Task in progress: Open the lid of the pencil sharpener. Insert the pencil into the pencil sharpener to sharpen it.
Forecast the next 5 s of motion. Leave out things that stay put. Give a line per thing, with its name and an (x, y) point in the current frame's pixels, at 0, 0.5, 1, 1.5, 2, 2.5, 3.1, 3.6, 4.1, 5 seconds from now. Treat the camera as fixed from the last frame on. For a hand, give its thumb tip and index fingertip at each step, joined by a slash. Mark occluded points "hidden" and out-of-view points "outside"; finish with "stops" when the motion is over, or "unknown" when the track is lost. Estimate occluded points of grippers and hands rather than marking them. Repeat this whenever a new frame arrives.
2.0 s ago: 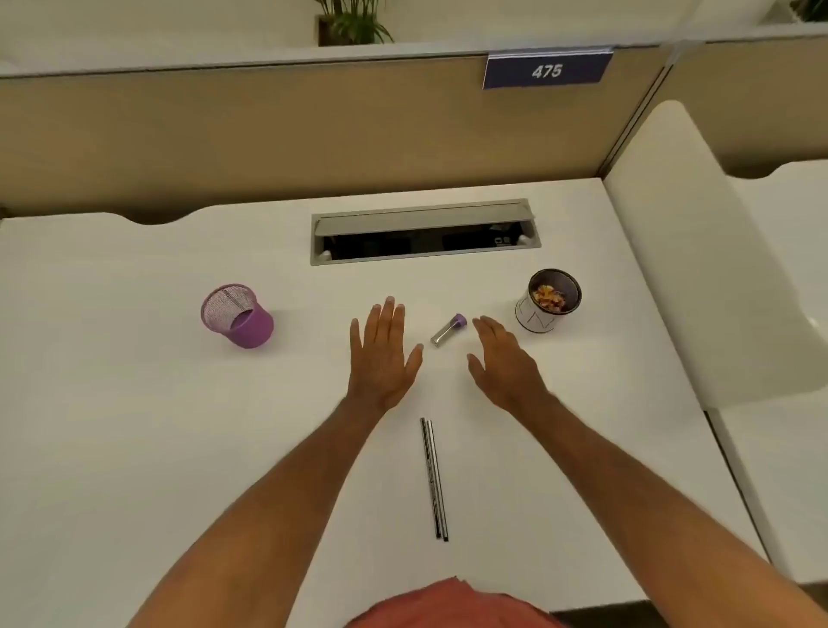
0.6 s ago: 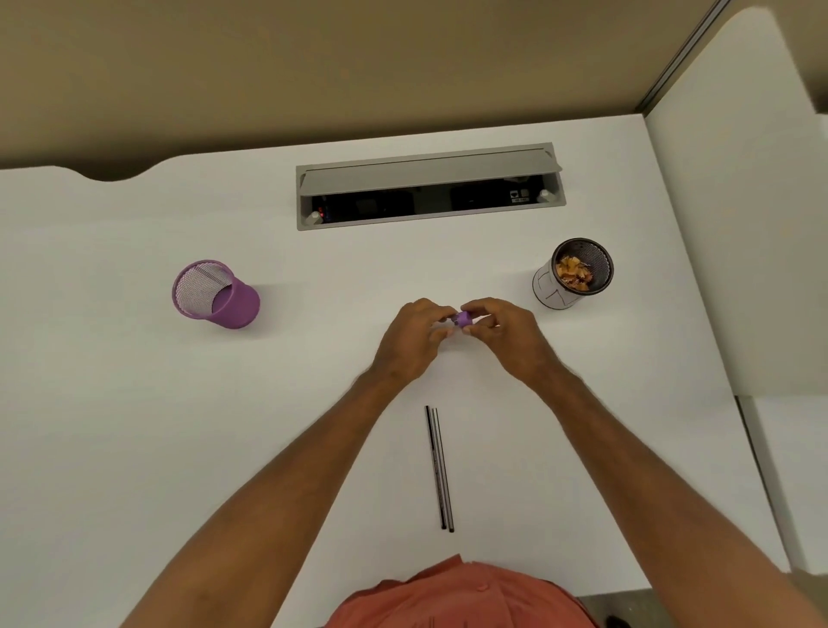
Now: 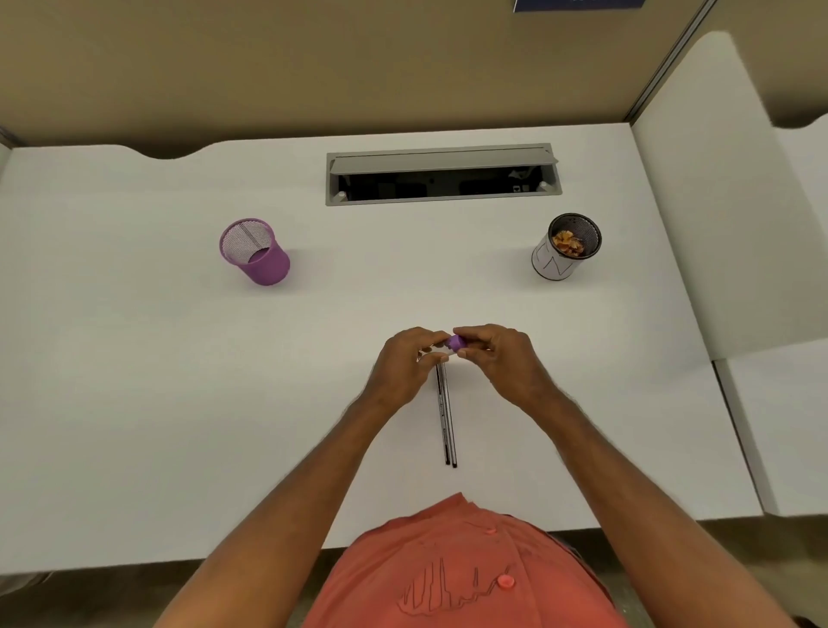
clear pencil sharpener with purple flip lid: (446, 344) (437, 365) (409, 371) (394, 384) (390, 379) (399, 378) (408, 378) (415, 372) stops
silver and black striped pencil: (449, 413) (449, 413) (449, 413) (453, 411) (472, 386) (482, 386) (494, 390) (502, 377) (505, 386) (513, 376)
left hand: (447, 356)/(450, 338) (438, 375)/(447, 358) (411, 382)/(418, 366) (394, 397)/(398, 380) (386, 393)/(392, 374) (393, 390)/(401, 370) (403, 385)/(412, 371) (411, 381)/(419, 364) (414, 383)/(421, 365) (418, 385)/(426, 368)
right hand: (462, 353)/(456, 332) (466, 345)/(454, 340) (464, 389)/(461, 390) (453, 408)/(461, 406) (467, 397)/(458, 381) (465, 391)/(457, 384) (459, 386)/(463, 392) (466, 379)/(476, 383) (456, 385)/(463, 382) (462, 379)/(474, 383)

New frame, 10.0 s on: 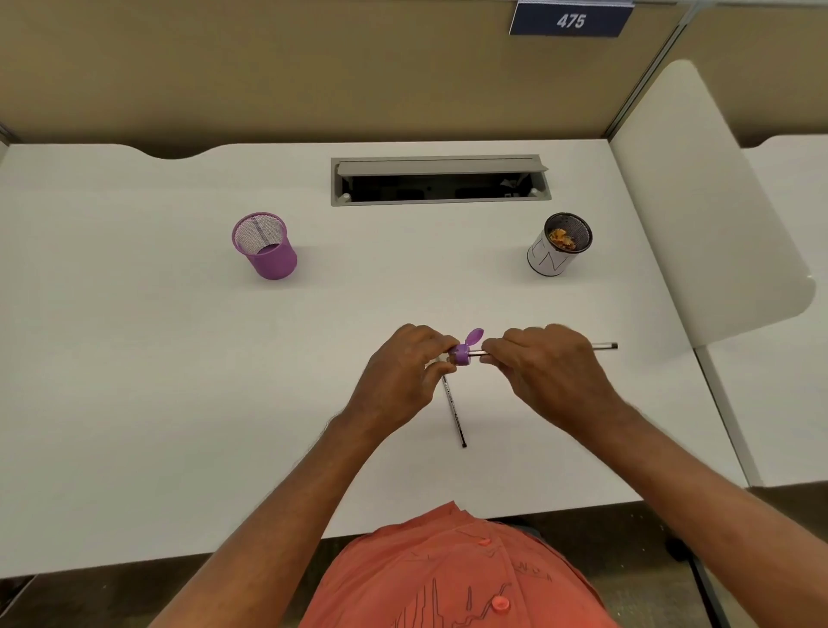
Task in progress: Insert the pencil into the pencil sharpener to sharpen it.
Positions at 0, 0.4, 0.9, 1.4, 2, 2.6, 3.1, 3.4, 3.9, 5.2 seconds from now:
silver and black striped pencil: (541, 350) (537, 366) (541, 365) (548, 369) (547, 357) (545, 358) (544, 339) (542, 353) stops
right hand: (488, 358)/(499, 359) (484, 373)/(487, 361) (480, 361)/(490, 369) (489, 358)/(499, 373) (487, 350)/(502, 368) (487, 351)/(499, 365) (493, 344)/(503, 347) (478, 347)/(483, 355) (485, 344)/(499, 366) (480, 337)/(493, 363)

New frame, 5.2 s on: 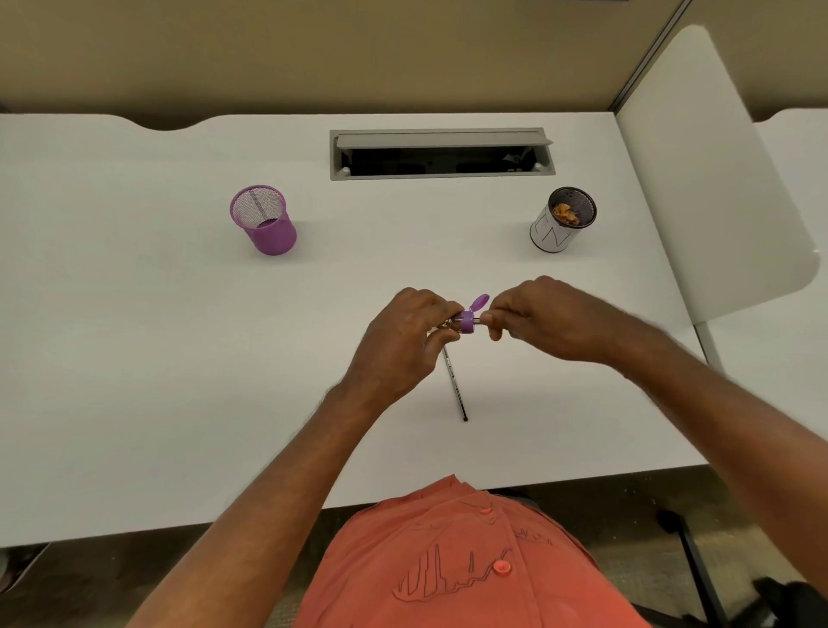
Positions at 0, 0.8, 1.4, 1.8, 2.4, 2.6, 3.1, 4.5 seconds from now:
clear pencil sharpener with purple flip lid: (457, 324) (457, 321) (454, 317) (457, 317) (427, 311) (429, 322) (421, 341) (420, 324)
silver and black striped pencil: (543, 321) (542, 316) (542, 307) (543, 314) (525, 337) (513, 365) (499, 379) (493, 380)
silver and black striped pencil: (452, 373) (452, 373) (452, 373) (452, 373) (452, 373) (452, 373) (452, 373) (507, 331)
left hand: (453, 331)/(460, 312) (454, 330)/(459, 311) (452, 325)/(458, 306) (453, 325)/(459, 306) (433, 320)/(437, 301) (437, 333)/(438, 313) (429, 352)/(430, 330) (423, 336)/(428, 315)
right hand: (484, 308)/(498, 334) (484, 323)/(486, 316) (488, 306)/(496, 316) (494, 303)/(498, 330) (511, 322)/(495, 321) (506, 348)/(498, 338) (493, 365)/(495, 362) (478, 329)/(476, 320)

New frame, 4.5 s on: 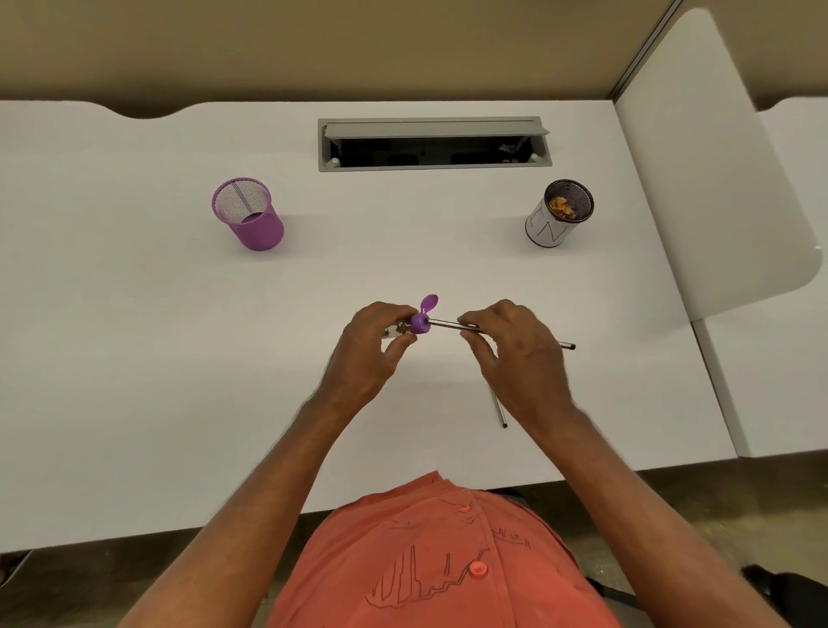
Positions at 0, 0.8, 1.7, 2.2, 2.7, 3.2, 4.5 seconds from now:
clear pencil sharpener with purple flip lid: (410, 325) (427, 330) (432, 328) (432, 334) (434, 332) stops
silver and black striped pencil: (499, 334) (519, 322) (530, 319) (530, 330) (531, 326) stops
left hand: (413, 337)/(418, 315) (423, 340)/(431, 323) (429, 337)/(438, 318) (428, 344)/(436, 323) (429, 342)/(437, 320) (434, 343)/(442, 321) (430, 336)/(438, 315)
right hand: (470, 331)/(468, 321) (472, 325)/(478, 328) (485, 326)/(492, 323) (478, 340)/(482, 329) stops

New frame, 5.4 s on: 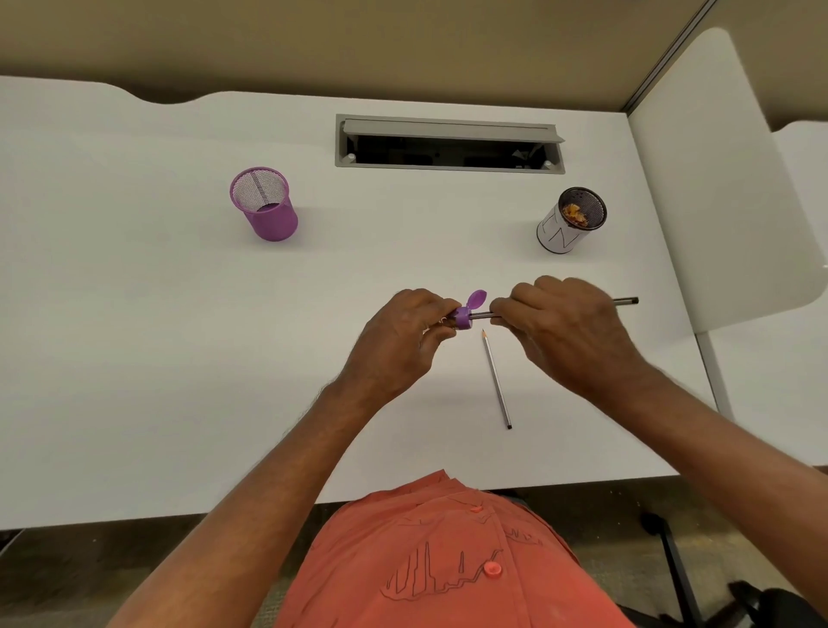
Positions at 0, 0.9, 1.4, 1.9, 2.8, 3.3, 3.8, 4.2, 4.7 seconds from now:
clear pencil sharpener with purple flip lid: (453, 319) (457, 324) (457, 318) (459, 323) (464, 335) (461, 328) (467, 325) (467, 327) (470, 333)
silver and black striped pencil: (551, 308) (554, 321) (556, 310) (558, 314) (564, 332) (562, 325) (570, 316) (567, 327) (566, 333)
left hand: (448, 327)/(459, 311) (452, 333)/(462, 315) (452, 329)/(460, 310) (453, 334)/(464, 314) (458, 344)/(466, 322) (455, 338)/(464, 316) (462, 335)/(471, 313) (459, 337)/(468, 315) (461, 343)/(470, 320)
right hand: (505, 313)/(511, 316) (498, 315)/(512, 328) (497, 314)/(511, 322) (511, 315)/(522, 319) (495, 323)/(518, 345) (502, 330)/(517, 334) (518, 316)/(529, 320) (495, 329)/(504, 332) (495, 325)/(506, 351)

